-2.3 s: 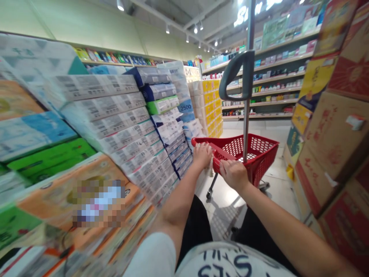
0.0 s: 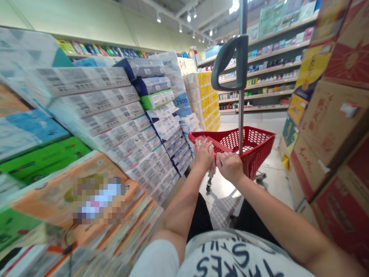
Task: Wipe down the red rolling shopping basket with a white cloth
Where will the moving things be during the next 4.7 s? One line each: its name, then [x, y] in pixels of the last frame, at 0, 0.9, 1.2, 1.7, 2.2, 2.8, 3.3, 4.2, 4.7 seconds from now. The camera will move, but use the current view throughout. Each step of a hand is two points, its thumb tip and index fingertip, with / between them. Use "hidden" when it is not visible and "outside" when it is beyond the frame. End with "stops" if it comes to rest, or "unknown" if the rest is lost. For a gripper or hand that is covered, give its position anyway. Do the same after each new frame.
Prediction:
white cloth: [212, 166] [219, 167] [217, 167] [217, 167] [217, 168] [222, 168] [225, 169] [226, 170] [225, 167]
left hand: [211, 147]/[213, 142] [213, 150]/[218, 150] [213, 150]/[217, 152] [211, 150]/[215, 150] [212, 150]/[215, 153] [217, 155]/[221, 156] [219, 153]/[220, 157] [228, 154]/[225, 155] [222, 154]/[220, 157]
right hand: [218, 157]/[218, 155] [220, 158]/[217, 158] [221, 161]/[217, 159] [222, 160]/[218, 158] [223, 157]/[217, 158] [224, 160]/[219, 161] [223, 161]/[220, 154] [235, 157]/[229, 154] [228, 159]/[224, 152]

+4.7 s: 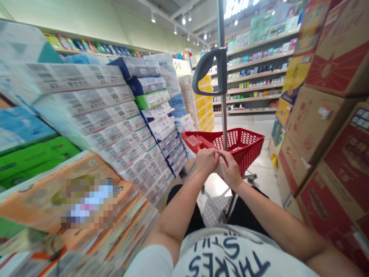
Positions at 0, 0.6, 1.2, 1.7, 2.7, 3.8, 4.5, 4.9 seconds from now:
white cloth: [219, 165] [218, 172] [217, 161] [223, 149] [210, 154] [212, 157] [209, 150] [211, 151]
left hand: [216, 153]/[214, 156] [221, 156]/[219, 153] [214, 146]/[215, 151] [209, 145]/[213, 141] [205, 148]/[210, 150] [207, 156]/[208, 148] stops
right hand: [221, 157]/[218, 151] [224, 157]/[220, 150] [221, 162]/[219, 150] [227, 155]/[220, 147] [211, 151]/[212, 154] [217, 163]/[211, 155] [212, 158]/[209, 147] [214, 154]/[209, 146]

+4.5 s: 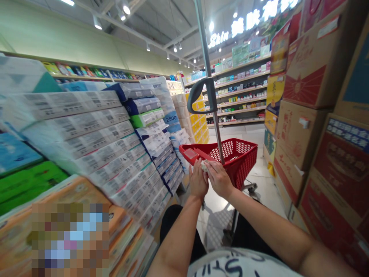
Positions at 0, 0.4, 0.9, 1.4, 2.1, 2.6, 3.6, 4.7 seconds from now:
red rolling shopping basket: [225, 159] [225, 158] [228, 161] [236, 167] stops
white cloth: [205, 166] [208, 167] [201, 170] [200, 174] [203, 176] [202, 175] [203, 172] [205, 176]
left hand: [205, 172]/[205, 162] [204, 171]/[205, 163] [201, 172]/[202, 166] [193, 168]/[197, 166] [194, 170]/[197, 167] [194, 170]/[196, 166] [201, 175]/[197, 164] [203, 176]/[202, 166]
right hand: [209, 173]/[204, 163] [210, 170]/[205, 161] [201, 171]/[203, 167] [207, 179]/[198, 173] [208, 181]/[201, 176] [209, 179]/[200, 174] [209, 179]/[202, 171] [207, 181]/[201, 174]

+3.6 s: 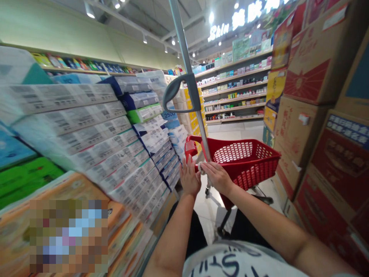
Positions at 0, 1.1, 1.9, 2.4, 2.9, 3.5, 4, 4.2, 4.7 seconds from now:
white cloth: [202, 168] [204, 172] [205, 172] [202, 166] [200, 161] [196, 163] [193, 156] [195, 151] [197, 154]
left hand: [200, 171]/[196, 160] [202, 172]/[201, 162] [198, 167]/[199, 164] [200, 169]/[200, 164] [197, 169]/[198, 166] stops
right hand: [208, 175]/[201, 167] [206, 177]/[199, 170] [208, 173]/[202, 169] [206, 170]/[200, 163] [203, 163]/[198, 155] [200, 161]/[195, 152] [197, 158]/[190, 150] [200, 152]/[193, 143] [203, 153]/[198, 142]

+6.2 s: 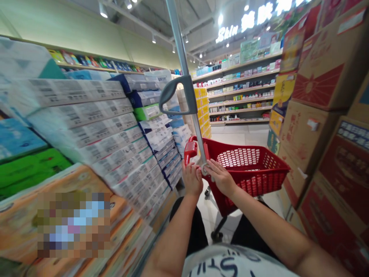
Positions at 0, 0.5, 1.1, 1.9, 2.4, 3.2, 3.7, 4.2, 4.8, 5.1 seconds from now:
white cloth: [205, 168] [216, 169] [222, 174] [210, 188] [215, 197] [218, 204] [209, 196] [211, 195] [208, 182] [206, 176]
right hand: [212, 173]/[204, 168] [209, 181]/[200, 179] [208, 186]/[200, 184] [211, 194]/[205, 192] [215, 203]/[210, 200] [218, 208]/[216, 208] [214, 204]/[209, 201] [213, 199]/[208, 197] [209, 190]/[203, 188] [207, 179]/[201, 176]

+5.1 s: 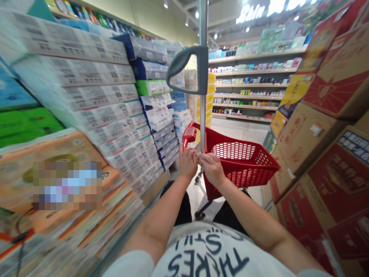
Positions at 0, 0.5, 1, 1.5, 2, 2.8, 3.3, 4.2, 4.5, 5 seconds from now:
white cloth: [202, 162] [206, 159] [202, 154] [199, 145] [200, 141] [199, 138] [198, 139] [198, 131] [195, 137] [194, 150]
right hand: [202, 164]/[197, 161] [209, 155]/[203, 155] [208, 151]/[202, 148] [206, 144]/[201, 139] [206, 138]/[202, 132] [205, 135]/[201, 128] [203, 134]/[201, 126] [202, 128]/[200, 119] [198, 133]/[195, 125] [200, 151]/[194, 146]

